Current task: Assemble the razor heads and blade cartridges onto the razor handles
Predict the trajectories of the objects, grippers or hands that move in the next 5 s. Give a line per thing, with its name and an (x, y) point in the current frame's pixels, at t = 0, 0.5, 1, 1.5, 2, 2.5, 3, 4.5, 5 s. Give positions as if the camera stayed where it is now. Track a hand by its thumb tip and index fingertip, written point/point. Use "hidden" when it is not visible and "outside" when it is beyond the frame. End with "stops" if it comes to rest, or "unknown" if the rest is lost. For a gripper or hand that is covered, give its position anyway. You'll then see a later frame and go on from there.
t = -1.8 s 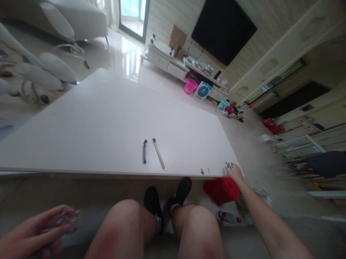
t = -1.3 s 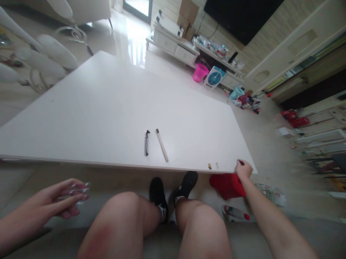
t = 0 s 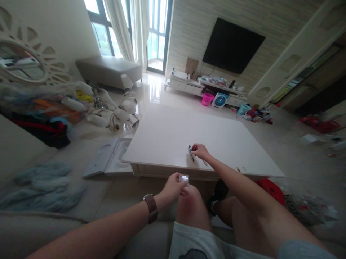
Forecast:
clear plastic cartridge holder: (184, 180) (181, 176) (179, 175) (178, 174) (179, 174) (180, 174) stops
green and black blade cartridge: hidden hidden (178, 150) (178, 157) (182, 159) (183, 162) (184, 162) (179, 168) (181, 171)
left hand: (191, 184)/(186, 180) (184, 179)/(181, 174) (183, 175)/(180, 171) (178, 175)/(179, 169) (179, 172)/(178, 168) (180, 173)/(180, 170) (180, 174)/(182, 171) (183, 171)/(182, 170) (183, 168)/(182, 175)
right hand: (194, 153)/(192, 151) (172, 155)/(170, 155) (177, 151)/(177, 152) (179, 160)/(178, 159) (184, 161)/(183, 160) (185, 161)/(182, 161) (186, 164)/(184, 159) (181, 168)/(180, 167) (184, 164)/(181, 165)

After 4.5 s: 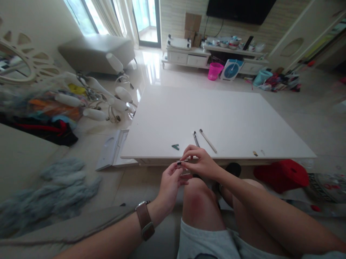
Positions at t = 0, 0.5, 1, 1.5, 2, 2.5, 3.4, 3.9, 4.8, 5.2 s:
clear plastic cartridge holder: (183, 170) (183, 173) (184, 175) (185, 177) (186, 177) (186, 178) (187, 178) (186, 178) (182, 171) (179, 167)
green and black blade cartridge: (180, 163) (182, 166) (184, 170) (186, 173) (186, 174) (187, 174) (187, 175) (187, 176) (182, 166) (178, 163)
green and black blade cartridge: (175, 147) (175, 147) (175, 147) (175, 147) (177, 149) (178, 152) (178, 152) (178, 151) (182, 152) (179, 155)
left hand: (185, 167)/(185, 164) (184, 164)/(185, 170) (185, 166)/(186, 172) (188, 169)/(189, 174) (188, 170)/(190, 176) (189, 170)/(190, 175) (189, 171)/(191, 175) (190, 171)/(191, 176) (184, 169)/(185, 168) (182, 171)/(181, 163)
right hand: (182, 163)/(181, 163) (187, 157)/(183, 160) (185, 161)/(181, 163) (179, 160)/(175, 154) (180, 157)/(176, 152) (181, 157)/(178, 153) (181, 162)/(177, 159) (181, 162)/(176, 157) (183, 150)/(181, 148) (181, 155)/(182, 153)

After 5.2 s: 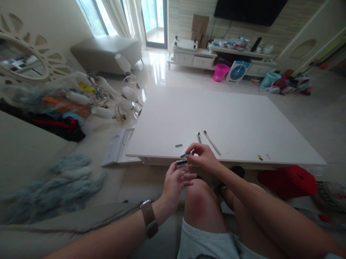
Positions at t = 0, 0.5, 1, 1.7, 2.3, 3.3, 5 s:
green and black blade cartridge: (184, 155) (182, 164) (178, 165) (183, 154) (182, 159) (184, 167) (180, 163)
left hand: (186, 171)/(185, 163) (184, 175)/(183, 163) (185, 170)/(183, 164) (183, 170)/(182, 163) (182, 169)/(181, 163) (186, 167)/(185, 166) (177, 161)/(181, 161)
right hand: (186, 156)/(186, 154) (183, 168)/(180, 165) (185, 164)/(177, 165) (189, 159)/(181, 160) (186, 162)/(184, 159) (187, 155)/(184, 155) unknown

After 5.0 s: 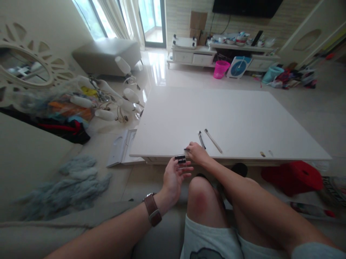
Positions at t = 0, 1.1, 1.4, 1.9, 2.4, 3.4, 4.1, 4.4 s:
green and black blade cartridge: hidden (189, 153) (184, 163) (181, 167) (186, 167) stops
left hand: (179, 159)/(182, 160) (179, 160)/(183, 159) (180, 161)/(184, 160) (181, 160)/(183, 160) (186, 166)/(185, 160) (182, 161)/(186, 159) (190, 163)/(187, 163) (186, 165)/(185, 160)

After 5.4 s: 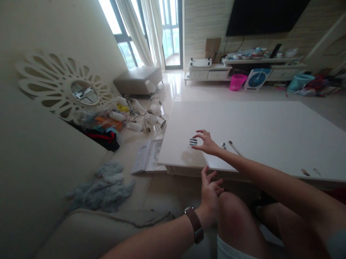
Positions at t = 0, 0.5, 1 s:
clear plastic cartridge holder: (194, 142) (173, 145) (173, 146)
green and black blade cartridge: (194, 140) (173, 143) (173, 144)
green and black blade cartridge: (194, 142) (173, 145) (173, 146)
green and black blade cartridge: (194, 145) (173, 148) (173, 148)
left hand: (219, 185)/(208, 167) (216, 173)/(211, 163) (233, 186)/(212, 161)
right hand: (193, 147)/(193, 139) (173, 150)/(174, 142) (195, 134)/(194, 127)

